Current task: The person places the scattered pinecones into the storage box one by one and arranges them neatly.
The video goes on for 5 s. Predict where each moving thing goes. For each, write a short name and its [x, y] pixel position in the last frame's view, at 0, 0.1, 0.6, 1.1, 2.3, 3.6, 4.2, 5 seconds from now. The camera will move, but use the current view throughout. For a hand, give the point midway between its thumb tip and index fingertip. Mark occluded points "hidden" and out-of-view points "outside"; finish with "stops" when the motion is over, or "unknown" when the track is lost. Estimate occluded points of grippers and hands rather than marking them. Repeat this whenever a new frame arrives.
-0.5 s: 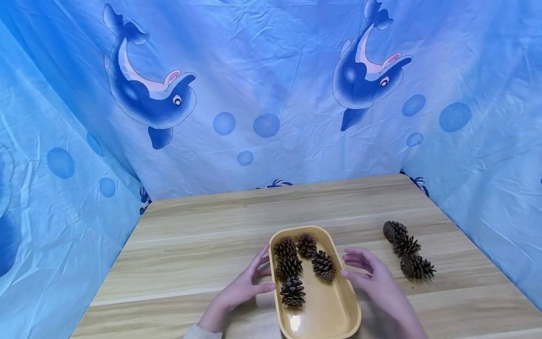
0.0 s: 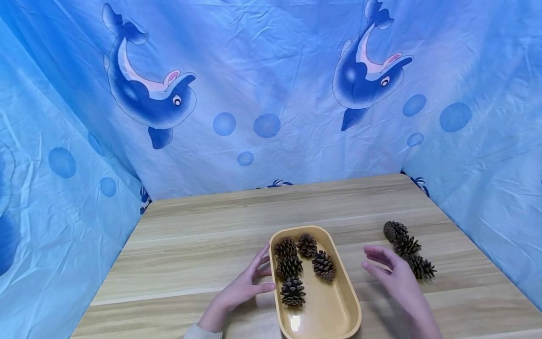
dark pinecone: [421, 267] [421, 267] [418, 267] [415, 266] [418, 268] [374, 255] [347, 261] [319, 289]
right hand: [362, 257] [367, 256] [394, 253] [416, 256] [418, 264] [374, 252] [345, 260] [314, 287]

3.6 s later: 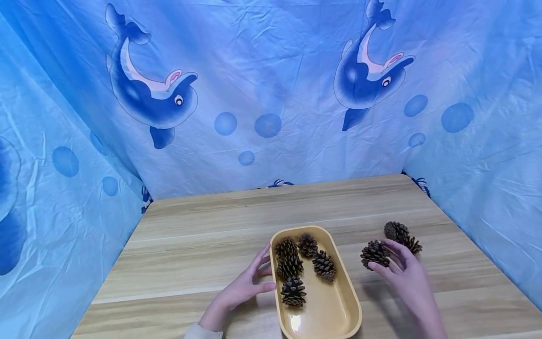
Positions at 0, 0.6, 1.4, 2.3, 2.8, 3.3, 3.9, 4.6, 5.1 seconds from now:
dark pinecone: [375, 255] [348, 261] [320, 289] [311, 312] [309, 316] [308, 322] [302, 320] stops
right hand: [375, 252] [346, 260] [314, 287] [304, 314] [304, 318] [302, 324] [300, 321] [325, 287] [359, 264]

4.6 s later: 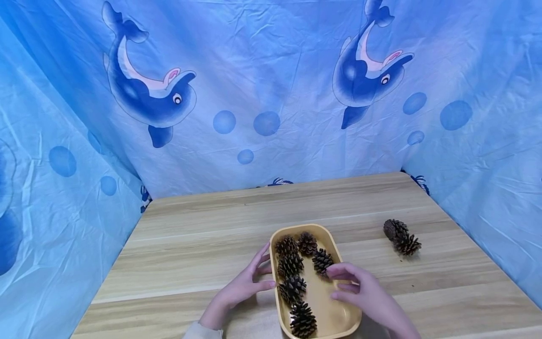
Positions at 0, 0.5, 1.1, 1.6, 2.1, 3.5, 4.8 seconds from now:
reddish-brown pinecone: [407, 244] [407, 244] [407, 244] [409, 243] [408, 241] [380, 237] [345, 250]
right hand: [325, 285] [359, 262] [391, 245] [405, 240] [406, 242] [384, 235] [349, 249]

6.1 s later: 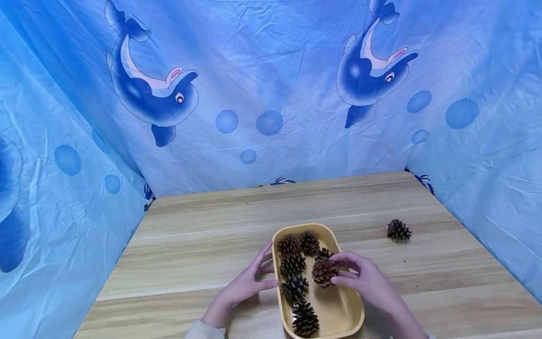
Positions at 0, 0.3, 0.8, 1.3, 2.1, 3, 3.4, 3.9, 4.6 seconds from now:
reddish-brown pinecone: [325, 272] [324, 275] [323, 279] [326, 284] stops
right hand: [327, 273] [326, 276] [325, 283] [326, 287] [329, 278] [350, 261] [377, 238] [400, 229] [403, 230]

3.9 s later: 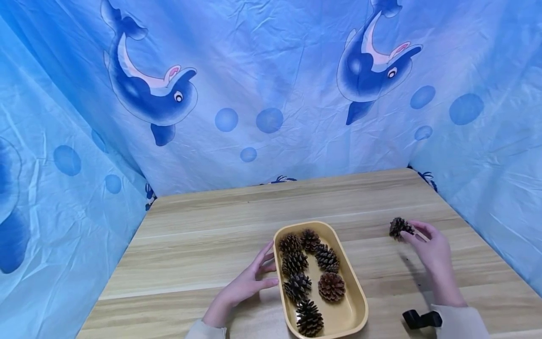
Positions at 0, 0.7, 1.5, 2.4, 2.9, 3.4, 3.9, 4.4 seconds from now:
gray-based pinecone: [401, 228] [401, 228] [397, 228] [375, 231] [364, 255] [347, 277] [341, 290] [340, 303]
right hand: [403, 228] [405, 229] [394, 229] [376, 233] [363, 256] [344, 279] [337, 294] [333, 308]

